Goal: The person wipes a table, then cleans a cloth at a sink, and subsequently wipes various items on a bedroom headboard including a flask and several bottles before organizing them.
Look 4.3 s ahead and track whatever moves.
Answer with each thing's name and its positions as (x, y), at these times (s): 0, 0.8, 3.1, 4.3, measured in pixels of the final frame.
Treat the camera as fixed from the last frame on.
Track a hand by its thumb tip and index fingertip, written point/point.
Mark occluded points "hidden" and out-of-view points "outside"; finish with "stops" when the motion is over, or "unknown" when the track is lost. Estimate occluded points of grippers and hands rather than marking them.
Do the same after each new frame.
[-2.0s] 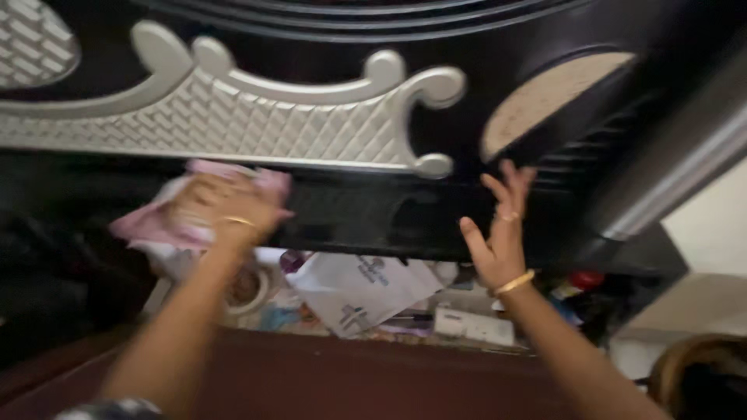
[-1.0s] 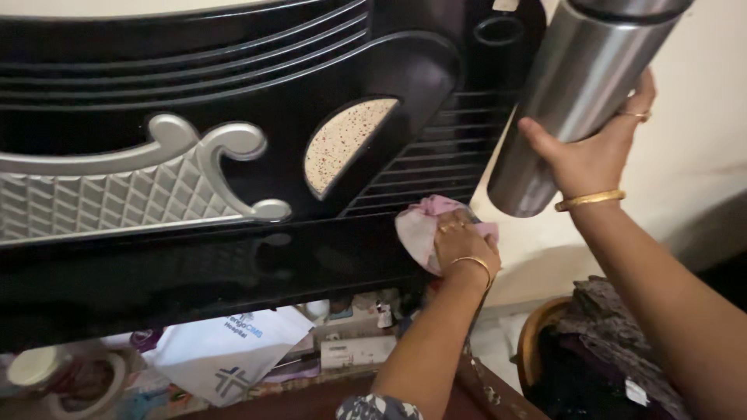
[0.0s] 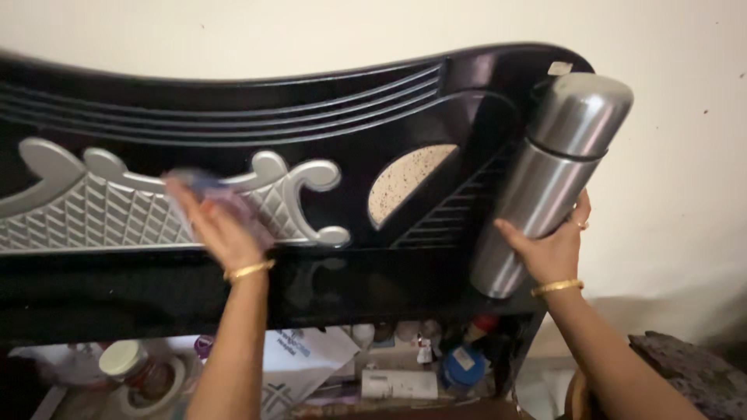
pink and white cloth: (219, 208) (416, 88) (102, 133) (227, 302)
left hand: (221, 199)/(194, 175) (430, 119)/(434, 85) (142, 144)/(66, 119) (241, 327)/(243, 324)

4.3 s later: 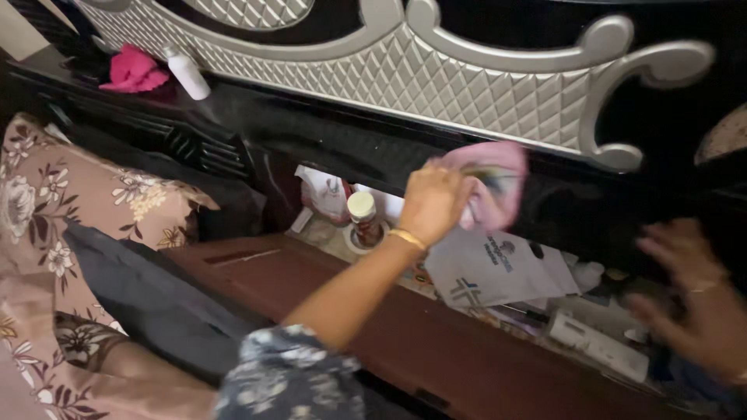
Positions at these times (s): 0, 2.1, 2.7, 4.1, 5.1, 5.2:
pink and white cloth: (484, 184) (523, 224) (517, 250) (362, 216) outside outside
floral pillow with dark gray border: (158, 350) hidden (481, 322) stops
right hand: (630, 291)/(655, 231) (502, 261)/(476, 249) (475, 295)/(466, 255) (492, 323)/(491, 301) outside outside

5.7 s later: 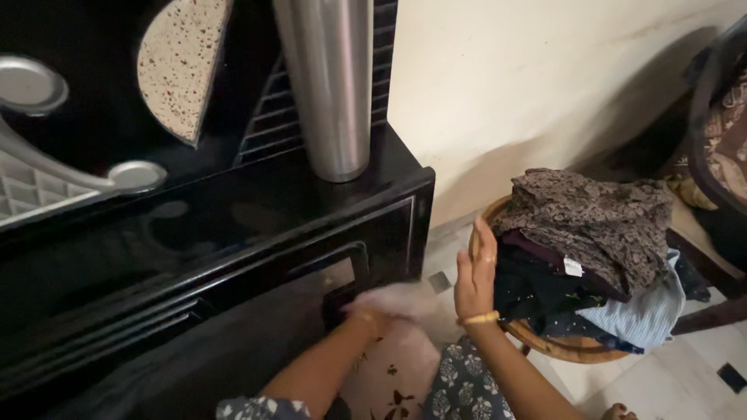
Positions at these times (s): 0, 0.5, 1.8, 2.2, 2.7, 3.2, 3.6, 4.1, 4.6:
pink and white cloth: (397, 303) (322, 253) outside outside outside (180, 149) (178, 183) (161, 227) (99, 226)
left hand: (412, 299)/(413, 287) (325, 293)/(335, 283) outside outside outside (205, 123)/(177, 115) (234, 193)/(194, 150) (201, 214)/(219, 201) (120, 256)/(140, 232)
right hand: (463, 256)/(479, 223) (390, 272)/(389, 240) (251, 249)/(228, 211) (252, 235)/(240, 197) (231, 248)/(213, 210) (238, 241)/(234, 193) (284, 288)/(259, 234) (291, 285)/(266, 234) (301, 283)/(277, 252)

